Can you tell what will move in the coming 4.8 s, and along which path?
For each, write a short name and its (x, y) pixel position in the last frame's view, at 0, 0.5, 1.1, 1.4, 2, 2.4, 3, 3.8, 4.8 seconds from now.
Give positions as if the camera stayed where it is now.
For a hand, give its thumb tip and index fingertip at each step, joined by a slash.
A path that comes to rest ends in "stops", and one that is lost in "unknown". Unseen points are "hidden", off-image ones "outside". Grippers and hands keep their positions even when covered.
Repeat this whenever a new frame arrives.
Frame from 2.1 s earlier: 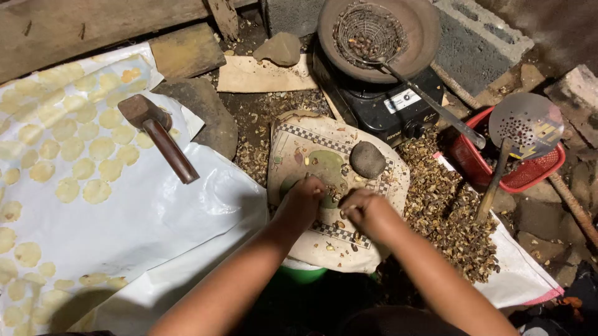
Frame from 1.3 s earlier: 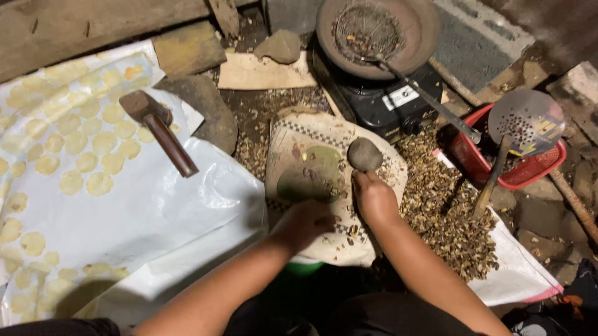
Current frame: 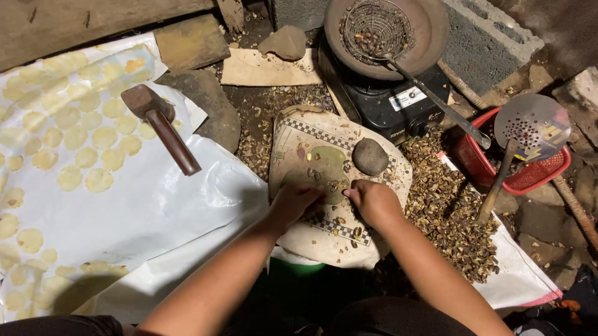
metal hammer with brown handle: (161, 125) (161, 125) (161, 125) (161, 125) (161, 125) (161, 125) (161, 125) (173, 109) (162, 140)
handful of pale peeled kernels: hidden hidden (305, 208) (299, 191) (318, 198) (292, 199) (282, 186) hidden outside
left hand: (323, 190)/(322, 194) (318, 206)/(319, 197) (313, 213)/(320, 196) (299, 177)/(309, 169) (327, 181)/(334, 180) (296, 170)/(308, 177) (304, 160)/(312, 163) (110, 158)/(109, 149) (90, 142)/(88, 138)
right hand: (347, 193)/(356, 198) (380, 184)/(375, 182) (309, 166)/(309, 163) (346, 166)/(339, 163) (327, 197)/(324, 196) (334, 174)/(336, 172) (340, 170)/(349, 150) (172, 114)/(204, 99) (173, 149)/(202, 140)

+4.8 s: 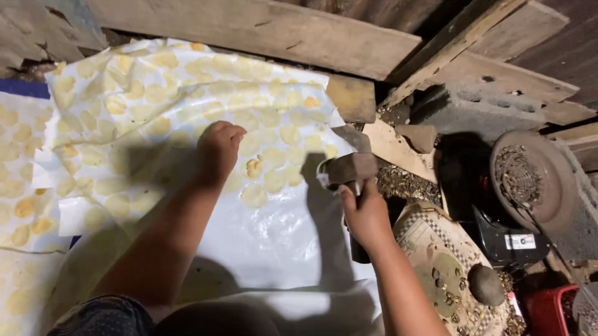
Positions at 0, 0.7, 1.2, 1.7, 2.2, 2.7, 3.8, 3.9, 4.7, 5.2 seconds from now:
metal hammer with brown handle: (351, 181) (336, 203) (378, 171) (344, 171) (383, 161) (329, 165) (312, 179) (316, 172) (334, 181) (298, 197)
left hand: (242, 138)/(244, 134) (294, 175)/(282, 142) (284, 172)/(269, 133) (266, 153)/(270, 147) (299, 160)/(297, 160) (260, 149)/(263, 145) (254, 156)/(249, 150) (254, 161)/(248, 155) (273, 175)/(272, 170) (241, 162)/(240, 155)
right hand: (339, 188)/(357, 189) (327, 207)/(345, 208) (367, 173)/(381, 177) (336, 177)/(354, 176) (373, 173)/(378, 164) (319, 173)/(340, 173) (310, 187)/(326, 186) (314, 181)/(331, 179) (323, 203)/(338, 195) (298, 206)/(317, 197)

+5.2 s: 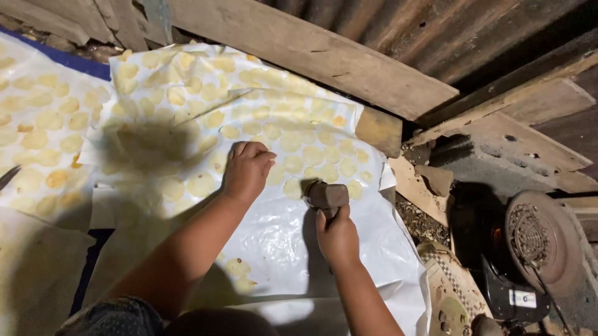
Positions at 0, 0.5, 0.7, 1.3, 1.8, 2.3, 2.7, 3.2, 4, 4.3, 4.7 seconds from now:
metal hammer with brown handle: (328, 203) (410, 198) (328, 199) (324, 205) (327, 113) (254, 142) (246, 153) (238, 158) (322, 235) (333, 216) (332, 205)
white plastic sheet with yellow chips: (243, 191) (243, 191) (243, 191) (243, 191) (243, 191) (243, 191) (243, 191) (228, 177) (254, 182) (242, 174) (250, 177)
left hand: (272, 163)/(273, 157) (311, 187)/(310, 185) (281, 162)/(283, 150) (232, 168)/(237, 161) (246, 161)/(239, 144) (223, 171)/(221, 167) (234, 175)/(230, 172) (224, 182)/(212, 160) (245, 188)/(223, 149) (221, 158)/(206, 122) (253, 223)/(260, 182)
right hand: (321, 213)/(338, 208) (382, 217)/(377, 211) (322, 213)/(339, 207) (318, 219)/(338, 211) (325, 141)/(330, 141) (260, 155)/(278, 150) (252, 170)/(271, 168) (248, 176)/(264, 169) (310, 247)/(325, 240) (316, 231)/(335, 221) (305, 222)/(324, 213)

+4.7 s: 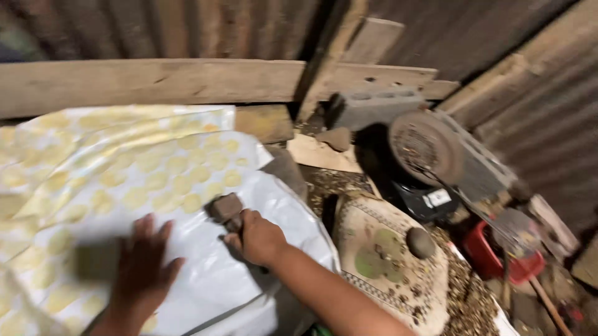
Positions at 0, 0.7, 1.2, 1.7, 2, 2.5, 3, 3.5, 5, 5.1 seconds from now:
metal hammer with brown handle: (229, 214) (264, 208) stops
round grey stone: (420, 243) (420, 243) (420, 243) (420, 243) (420, 243) (420, 243) (427, 221) (441, 244) (413, 235) (410, 236)
wire skimmer with long metal handle: (427, 172) (427, 172) (449, 158) (461, 157) stops
white plastic sheet with yellow chips: (159, 224) (219, 210) stops
left hand: (181, 264)/(168, 225) (364, 224)/(387, 212) (410, 297)/(415, 293) (424, 280)/(421, 278) (402, 289)/(398, 287) (410, 196)/(413, 202) (389, 214)/(387, 228) (389, 245)/(388, 243) (384, 245)/(385, 238) (384, 246)/(384, 242)
right hand: (229, 238)/(247, 221) (405, 255)/(406, 246) (482, 198)/(477, 197) (441, 165)/(441, 163) (415, 150)/(418, 137) (423, 152)/(422, 154) (415, 241)/(419, 214) (444, 241)/(439, 240) (411, 237)/(415, 227) (409, 239)/(413, 229)

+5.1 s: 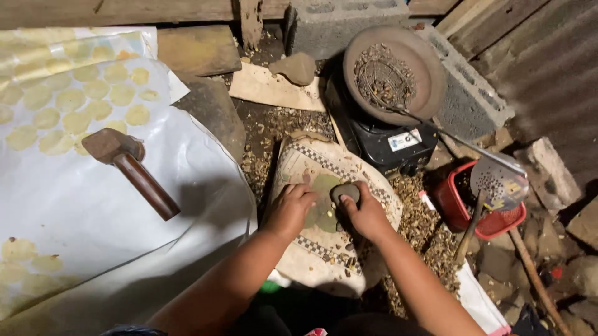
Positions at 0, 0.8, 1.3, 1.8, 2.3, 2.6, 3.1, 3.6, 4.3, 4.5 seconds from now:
round grey stone: (345, 195) (335, 191) (332, 205) (334, 188) (331, 189) (337, 192) (318, 192) (320, 193) (366, 194) (366, 194)
left hand: (315, 204)/(316, 200) (312, 197)/(313, 193) (319, 200)/(317, 195) (308, 195)/(311, 191) (318, 201)/(313, 186) (301, 200)/(310, 190) (298, 196)/(303, 177) (308, 201)/(309, 192) (314, 222)/(311, 220) (314, 204)/(312, 207)
right hand: (343, 199)/(351, 186) (336, 198)/(343, 182) (334, 218)/(338, 198) (333, 198)/(341, 181) (331, 199)/(340, 177) (336, 200)/(349, 186) (314, 206)/(320, 189) (319, 209)/(323, 186) (333, 211)/(333, 200) (363, 197)/(363, 195)

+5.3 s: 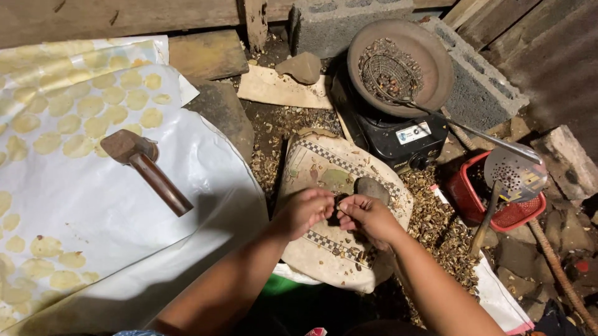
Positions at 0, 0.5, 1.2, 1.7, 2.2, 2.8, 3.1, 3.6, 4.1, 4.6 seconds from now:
metal hammer with brown handle: (145, 166) (145, 166) (145, 166) (145, 166) (145, 166) (187, 141) (164, 85) (167, 129) (166, 131) (155, 134)
white plastic sheet with yellow chips: (115, 177) (115, 177) (115, 177) (115, 177) (41, 213) (9, 182) stops
handful of pale peeled kernels: hidden (327, 208) (302, 197) (312, 212) hidden hidden hidden hidden hidden hidden
left hand: (330, 197)/(332, 193) (339, 216)/(339, 209) (306, 182)/(322, 182) (317, 199)/(324, 197) (160, 67)/(169, 61) (166, 132)/(166, 130) (168, 132)/(165, 134) (150, 147)/(148, 144) (152, 147)/(148, 147) (146, 156)/(139, 156)
right hand: (346, 205)/(342, 207) (344, 203)/(345, 221) (360, 217)/(357, 214) (341, 228)/(342, 219) (208, 160)/(210, 151) (200, 154)/(220, 146) (193, 108)/(203, 97) (184, 137)/(204, 135) (180, 144)/(199, 143) (172, 142)/(195, 133)

